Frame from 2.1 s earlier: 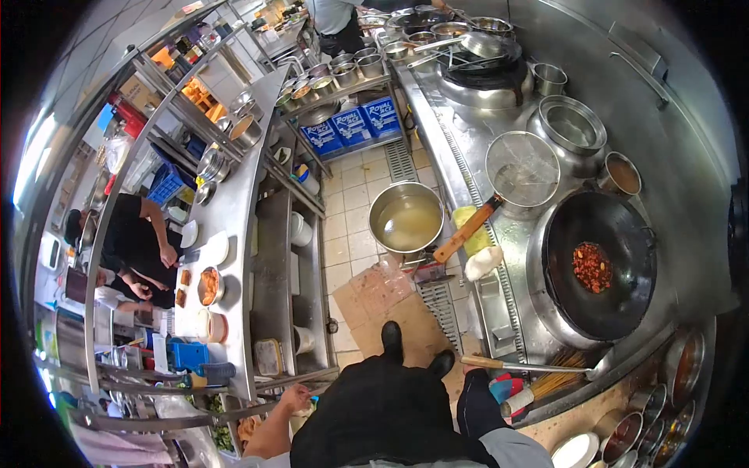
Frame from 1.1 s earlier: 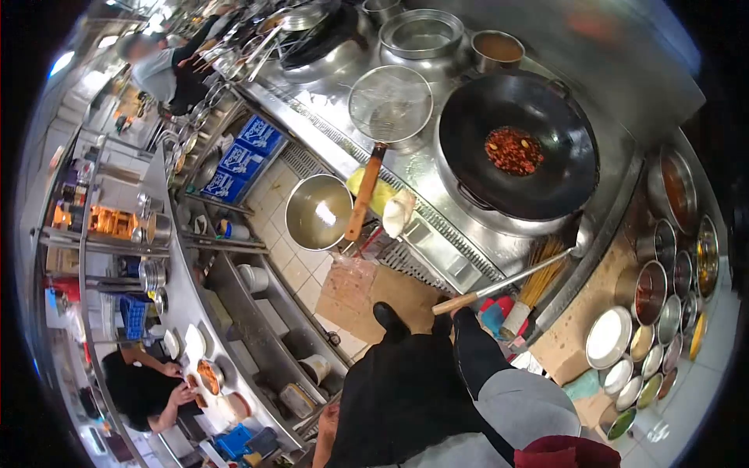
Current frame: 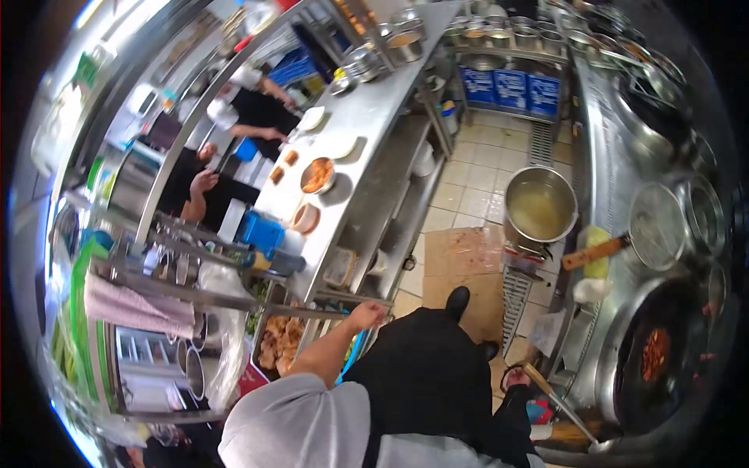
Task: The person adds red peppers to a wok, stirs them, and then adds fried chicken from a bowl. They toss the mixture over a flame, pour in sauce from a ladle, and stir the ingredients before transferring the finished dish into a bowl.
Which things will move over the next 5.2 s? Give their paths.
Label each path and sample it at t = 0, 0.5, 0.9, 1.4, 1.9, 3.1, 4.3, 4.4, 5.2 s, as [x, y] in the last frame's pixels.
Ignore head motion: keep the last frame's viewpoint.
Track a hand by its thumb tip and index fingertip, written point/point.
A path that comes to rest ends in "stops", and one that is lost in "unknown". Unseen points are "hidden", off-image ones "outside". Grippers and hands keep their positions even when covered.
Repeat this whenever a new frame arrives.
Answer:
long metal ladle with wooden handle: [564, 407] [564, 407] [564, 407] [564, 407] [564, 407] [564, 407] hidden hidden [559, 454]
small steel bowl: [318, 177] [318, 177] [318, 177] [398, 140] [617, 228] [702, 330] [332, 180] [329, 182] hidden
fried chicken pieces: [317, 177] [317, 177] [319, 177] [402, 144] [614, 237] [652, 354] stops
left hand: [385, 311]/[383, 313] [330, 201]/[339, 203] [325, 189]/[328, 193] [384, 166]/[385, 170] [585, 215]/[582, 222] [688, 315]/[691, 310] [336, 194]/[342, 195] [331, 192]/[337, 196] [585, 298]/[598, 279]
right hand: [528, 367]/[525, 365] [511, 341]/[503, 342] [505, 344]/[503, 345] [491, 350]/[491, 353] [446, 398]/[448, 398] [472, 412]/[472, 411] [523, 362]/[522, 357] [526, 382]/[530, 374] [541, 423]/[539, 425]

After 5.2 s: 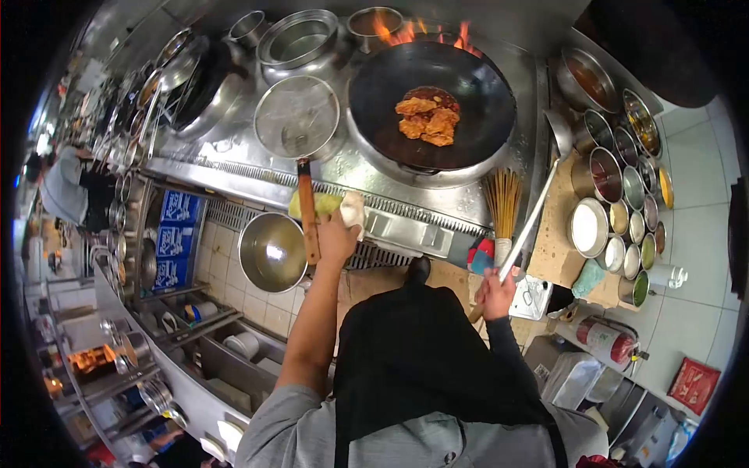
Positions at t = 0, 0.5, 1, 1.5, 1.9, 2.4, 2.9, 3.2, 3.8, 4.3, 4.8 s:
black wok: [432, 106] [432, 106] [432, 106] [432, 106] [428, 117] [426, 140] [429, 114] [427, 130] [425, 136] [426, 125] [428, 115]
long metal ladle with wooden handle: [529, 220] [501, 198] [498, 212] [489, 218] [462, 233] [459, 183] [455, 201] [457, 200] [454, 197] [454, 181] [450, 182]
white cloth: [352, 212] [362, 210] [388, 196] [413, 178] [406, 189] [396, 238] [406, 187] [402, 222] [394, 236] [395, 224] [398, 208]
fried chicken pieces: [427, 121] [427, 121] [427, 121] [427, 121] [427, 116] [435, 68] [428, 106] [430, 77] [433, 79] [439, 76] [434, 88]
left hand: [357, 230]/[337, 212] [369, 220]/[360, 192] [384, 181]/[394, 188] [408, 151]/[420, 170] [413, 174]/[416, 178] [406, 222]/[408, 217] [411, 180]/[413, 183] [410, 212]/[412, 210] [403, 222]/[404, 218] [404, 217]/[404, 211] [407, 203]/[408, 200]
right hand: [490, 269]/[492, 268] [490, 241]/[489, 233] [475, 252]/[478, 243] [467, 266]/[469, 255] [466, 281]/[478, 246] [455, 231]/[468, 197] [451, 234]/[459, 203] [455, 244]/[468, 209] [454, 239]/[467, 205] [450, 224]/[462, 193] [443, 226]/[456, 194]

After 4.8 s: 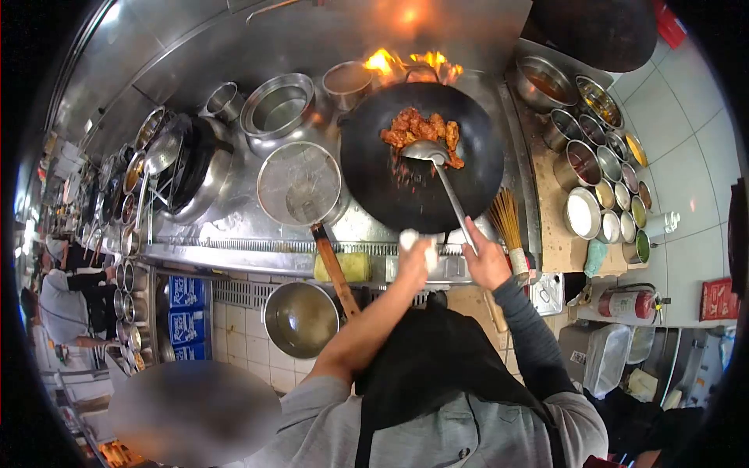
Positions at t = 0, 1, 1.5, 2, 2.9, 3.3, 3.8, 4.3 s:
black wok: [421, 158] [423, 152] [423, 152] [423, 152] [423, 158] [424, 169] [423, 177] [422, 158]
long metal ladle with wooden handle: [460, 214] [568, 118] [573, 110] [490, 164] [472, 241] [490, 249] [475, 221] [469, 227]
white cloth: [420, 249] [421, 310] [427, 294] [418, 220] [420, 229] [426, 242] [422, 276] [418, 236]
fried chicken pieces: [421, 132] [423, 149] [423, 149] [423, 149] [420, 159] [422, 164] [422, 121] [424, 146]
left hand: [429, 242]/[429, 239] [413, 295]/[421, 299] [408, 282]/[429, 280] [403, 196]/[422, 211] [426, 220]/[426, 222] [431, 239]/[429, 238] [431, 260]/[429, 260] [426, 232]/[426, 235]
right hand: [471, 253]/[474, 223] [564, 127]/[566, 122] [569, 123]/[574, 113] [501, 190]/[497, 171] [478, 262]/[482, 237] [503, 281]/[507, 250] [482, 254]/[487, 225] [479, 252]/[482, 225]

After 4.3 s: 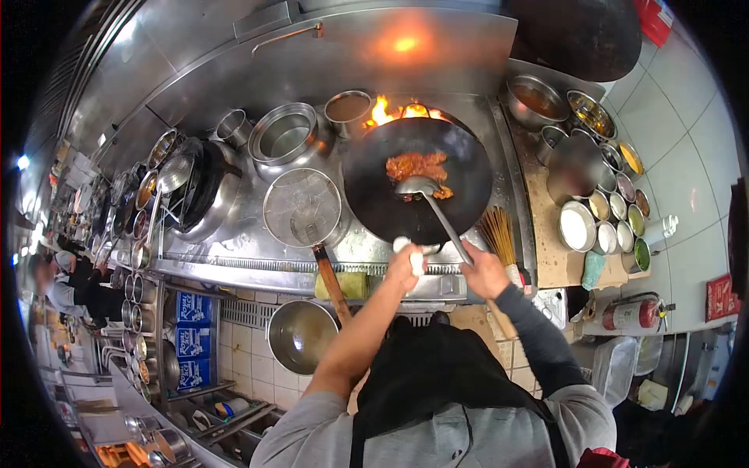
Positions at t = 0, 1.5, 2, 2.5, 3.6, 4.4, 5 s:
black wok: [417, 181] [417, 200] [418, 174] [418, 175] [418, 175] [420, 186] [419, 197]
long metal ladle with wooden handle: [456, 243] [467, 233] [510, 204] [559, 129] [476, 192] [450, 240] [456, 233]
white cloth: [411, 255] [408, 285] [408, 241] [421, 319] [416, 239] [410, 269] [411, 286]
fried chicken pieces: [418, 170] [415, 154] [419, 170] [419, 169] [419, 169] [416, 152] [418, 147]
left hand: [418, 251]/[418, 253] [418, 272]/[418, 269] [414, 227]/[412, 229] [420, 301]/[420, 306] [403, 216]/[419, 230] [419, 263]/[416, 261] [419, 275]/[418, 272]
right hand: [466, 267]/[469, 241] [478, 277]/[484, 248] [518, 240]/[524, 218] [557, 130]/[552, 130] [473, 209]/[473, 192] [461, 273]/[465, 245] [466, 269]/[470, 240]

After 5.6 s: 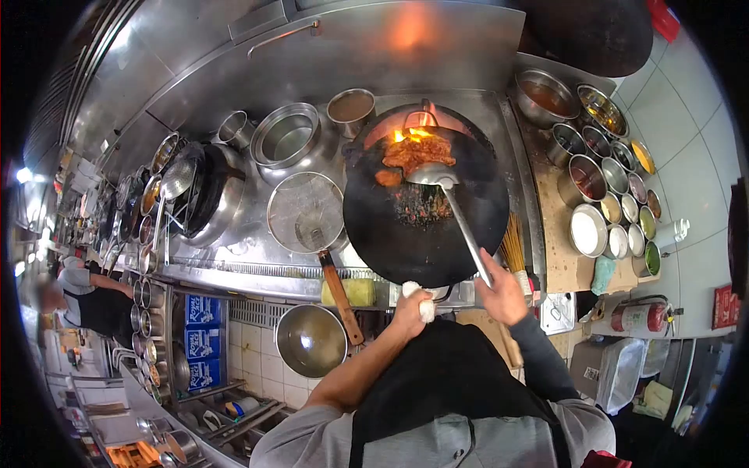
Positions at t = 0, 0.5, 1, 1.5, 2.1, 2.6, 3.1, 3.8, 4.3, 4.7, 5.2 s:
black wok: [425, 207] [424, 200] [424, 200] [423, 200] [421, 191] [410, 207] [412, 208] [411, 210] [411, 210] [408, 209] [392, 272]
long metal ladle with wooden handle: [470, 243] [491, 221] [468, 217] [442, 241] [440, 275] [431, 279] [436, 270] [465, 255] [474, 269] [485, 275] [476, 291]
white cloth: [420, 301] [415, 283] [415, 284] [416, 284] [401, 279] [394, 292] [392, 297] [393, 300] [391, 300] [397, 302] [405, 377]
fried chicken pieces: [415, 156] [418, 190] [416, 190] [406, 209] [403, 201] [397, 219] [403, 194] [433, 182] [445, 195] [449, 211] [400, 269]
left hand: [428, 288]/[427, 284] [423, 272]/[419, 269] [423, 273]/[422, 271] [423, 273]/[421, 273] [408, 276]/[391, 266] [403, 284]/[401, 281] [402, 289]/[399, 286] [402, 292]/[399, 283] [399, 293]/[399, 285] [405, 294]/[404, 288] [410, 368]/[405, 363]
right hand: [482, 283]/[486, 252] [491, 241]/[493, 223] [470, 225]/[468, 213] [454, 249]/[448, 243] [461, 289]/[446, 284] [451, 288]/[440, 286] [451, 290]/[439, 278] [479, 285]/[465, 268] [483, 301]/[477, 279] [497, 312]/[490, 291] [516, 324]/[492, 304]

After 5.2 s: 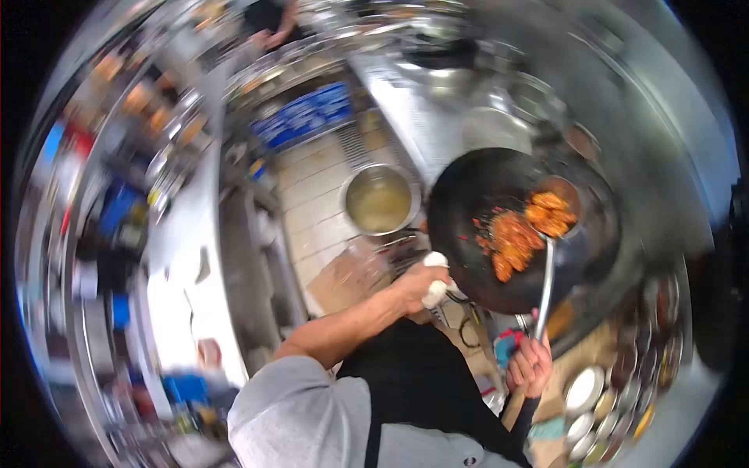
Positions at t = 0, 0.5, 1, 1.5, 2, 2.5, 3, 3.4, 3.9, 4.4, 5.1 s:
black wok: [506, 229] [286, 267] [227, 289] [243, 279] [240, 284] [250, 277] [234, 285] [239, 283] [251, 279] stops
long metal ladle with wooden handle: [547, 292] [347, 276] [180, 287] [186, 285] [193, 281] stops
white cloth: [435, 278] [299, 339] [250, 342] [267, 330] [261, 333] [272, 326] [254, 330] [259, 328] [271, 325] stops
fried chicken pieces: [550, 213] [236, 251] [144, 280] [158, 286] [163, 282] stops
left hand: [449, 278]/[448, 272] [306, 336]/[300, 324] [250, 337]/[249, 331] [260, 327]/[270, 324] [253, 327]/[262, 326] [263, 322]/[273, 320] [245, 325]/[255, 325] [250, 323]/[260, 322] [264, 321]/[272, 318] stops
right hand: [536, 343]/[539, 314] [392, 322]/[371, 295] [192, 291]/[183, 290] [190, 293]/[190, 286] [201, 295]/[197, 279] [204, 289]/[196, 272] [206, 285]/[193, 269] [208, 289]/[195, 272] [207, 291]/[197, 274] [206, 290]/[195, 272] [205, 285]/[190, 269]

